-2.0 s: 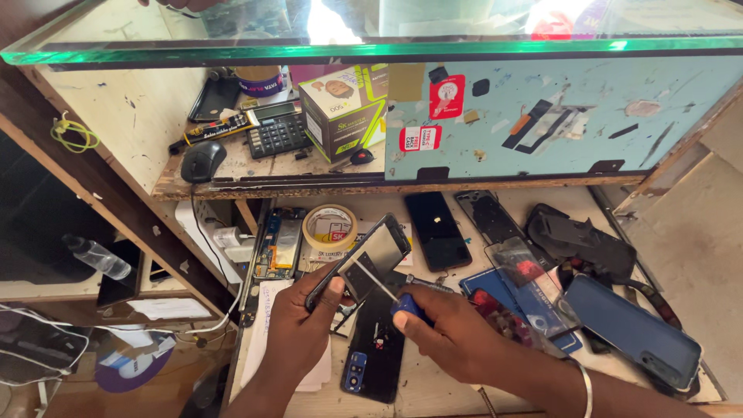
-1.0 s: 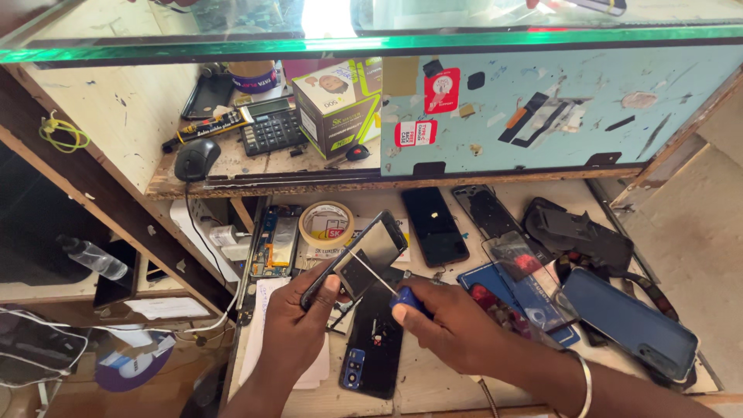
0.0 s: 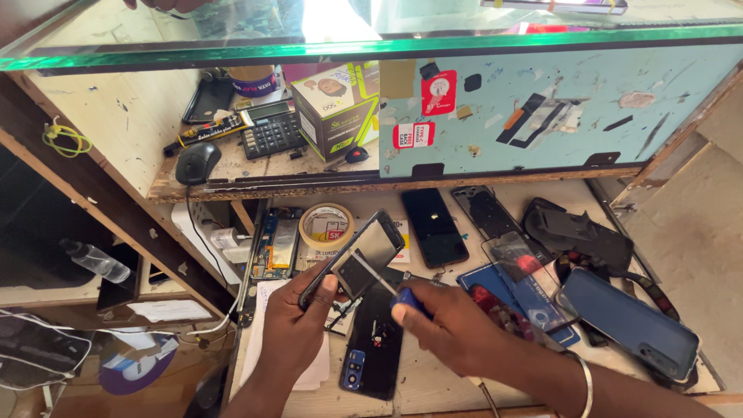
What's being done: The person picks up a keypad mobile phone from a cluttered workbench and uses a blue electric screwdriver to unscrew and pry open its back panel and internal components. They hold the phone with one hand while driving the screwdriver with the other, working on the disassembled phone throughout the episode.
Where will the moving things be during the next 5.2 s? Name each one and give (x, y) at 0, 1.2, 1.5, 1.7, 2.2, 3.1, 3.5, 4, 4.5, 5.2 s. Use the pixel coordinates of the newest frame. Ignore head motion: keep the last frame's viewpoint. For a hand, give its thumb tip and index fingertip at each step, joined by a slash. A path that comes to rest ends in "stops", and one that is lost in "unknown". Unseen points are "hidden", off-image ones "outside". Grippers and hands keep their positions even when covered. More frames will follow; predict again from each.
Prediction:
blue corded electric screwdriver: (411, 303) (420, 292) (419, 291) (419, 292) (418, 291) (411, 305) (401, 320) (407, 307) (404, 313) (426, 288)
right hand: (397, 311)/(405, 317) (403, 301)/(412, 309) (401, 301)/(412, 308) (402, 298)/(410, 304) (401, 298)/(410, 306) (397, 312)/(400, 308) (387, 329)/(390, 325) (391, 314)/(396, 315) (390, 321)/(390, 312) (409, 292)/(407, 291)

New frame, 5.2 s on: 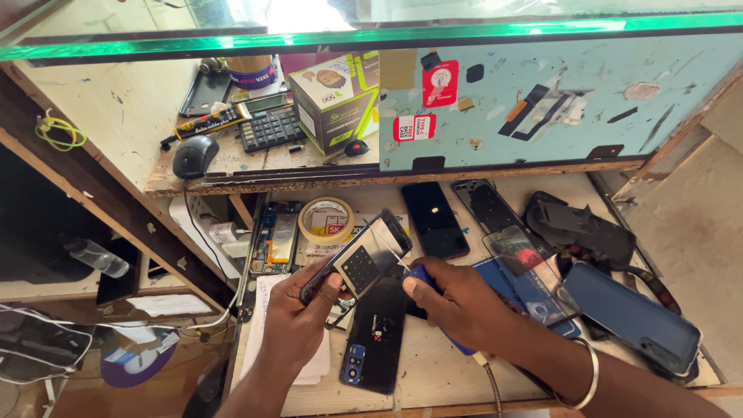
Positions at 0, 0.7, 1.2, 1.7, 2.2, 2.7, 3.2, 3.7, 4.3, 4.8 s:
black phone frame with metal plate: (358, 261) (357, 262) (354, 260) (360, 259) (374, 259) (369, 254) (372, 255) stops
blue corded electric screwdriver: (427, 282) (432, 275) (429, 277) (403, 313) (402, 316) (406, 306) (401, 313) stops
right hand: (410, 286)/(408, 285) (413, 275)/(417, 282) (410, 277)/(412, 280) (389, 324)/(397, 318) (385, 326)/(398, 320) (390, 314)/(391, 305) (386, 321)/(400, 320) (385, 323)/(392, 313) stops

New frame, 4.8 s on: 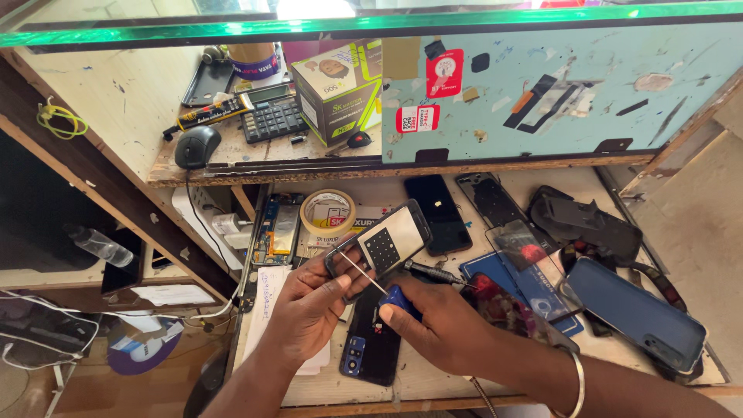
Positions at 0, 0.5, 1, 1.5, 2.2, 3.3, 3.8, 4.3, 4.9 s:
black phone frame with metal plate: (377, 247) (376, 247) (377, 248) (375, 246) (373, 245) (355, 256) (360, 293) stops
blue corded electric screwdriver: (399, 302) (406, 299) (407, 294) (402, 304) (422, 279) (438, 277) (414, 288) stops
left hand: (343, 277)/(356, 244) (342, 275)/(353, 243) (345, 277)/(358, 248) (340, 277)/(354, 245) (336, 277)/(347, 244) (339, 262)/(343, 231) (353, 279)/(345, 242) (353, 279)/(351, 257) (354, 279)/(355, 257)
right hand: (384, 311)/(393, 306) (390, 306)/(396, 303) (392, 301)/(401, 302) (386, 311)/(387, 297) (403, 280)/(410, 284) (411, 265)/(414, 255) (404, 298)/(394, 286) (397, 303)/(397, 294) (399, 300)/(393, 285)

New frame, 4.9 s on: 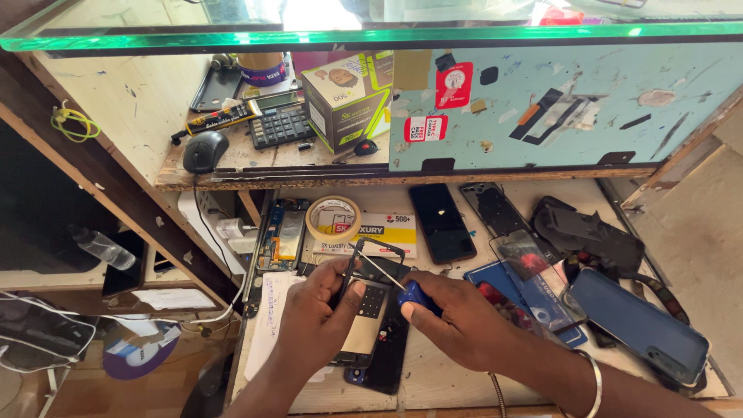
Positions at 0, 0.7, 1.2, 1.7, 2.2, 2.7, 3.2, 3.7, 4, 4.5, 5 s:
blue corded electric screwdriver: (419, 300) (421, 298) (421, 301) (422, 298) (421, 302) (424, 297) (433, 287) (426, 299) stops
right hand: (406, 308)/(399, 293) (406, 307)/(400, 295) (404, 313)/(407, 297) (408, 311)/(409, 291) (408, 313)/(407, 287) (412, 309)/(414, 282) (420, 299)/(424, 281) (414, 312)/(417, 274) (414, 307)/(417, 267) (416, 306)/(417, 271) (416, 307)/(417, 273)

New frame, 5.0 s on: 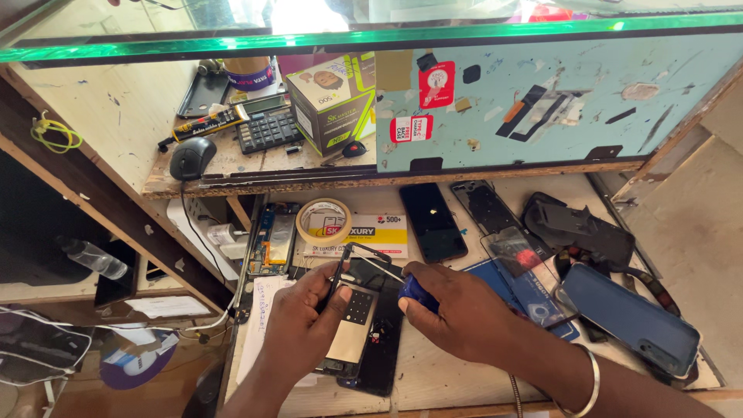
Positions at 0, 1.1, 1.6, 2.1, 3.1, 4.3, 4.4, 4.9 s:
right hand: (406, 307)/(408, 273) (403, 312)/(405, 277) (401, 311)/(402, 279) (400, 307)/(401, 284) (399, 306)/(401, 289) (403, 306)/(404, 289) (401, 306)/(404, 293) (397, 313)/(396, 289)

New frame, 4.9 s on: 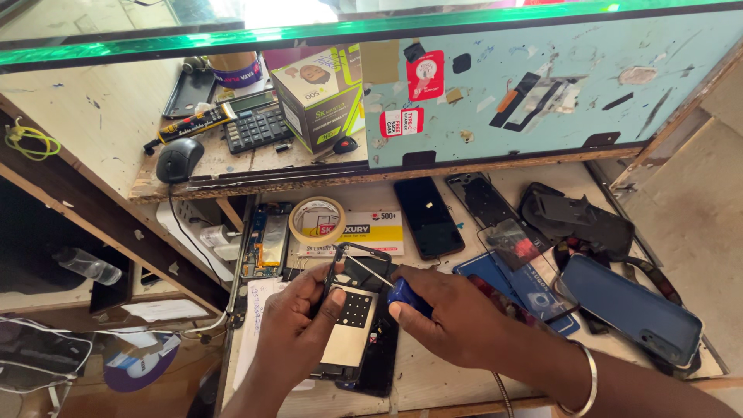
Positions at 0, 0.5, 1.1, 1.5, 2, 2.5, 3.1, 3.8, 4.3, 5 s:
black phone frame with metal plate: (352, 310) (349, 309) (351, 310) (352, 310) (345, 305) (343, 304) (344, 305) (325, 285) (356, 283) (364, 289)
blue corded electric screwdriver: (410, 298) (419, 281) (420, 280) (413, 294) (412, 295) (412, 295) (413, 295) (415, 299) (404, 305) (400, 317)
left hand: (340, 294)/(345, 268) (339, 293)/(341, 268) (342, 294)/(344, 269) (341, 294)/(345, 270) (332, 289)/(333, 264) (329, 287)/(330, 262) (331, 289)/(330, 266) (312, 283)/(302, 278) (325, 277)/(326, 264) (325, 281)/(344, 252)
right hand: (393, 311)/(392, 286) (404, 293)/(405, 276) (410, 293)/(412, 285) (397, 306)/(395, 282) (395, 306)/(395, 287) (396, 307)/(396, 291) (398, 308)/(399, 291) (400, 313)/(401, 294) (397, 318)/(387, 300) (388, 328)/(389, 316)

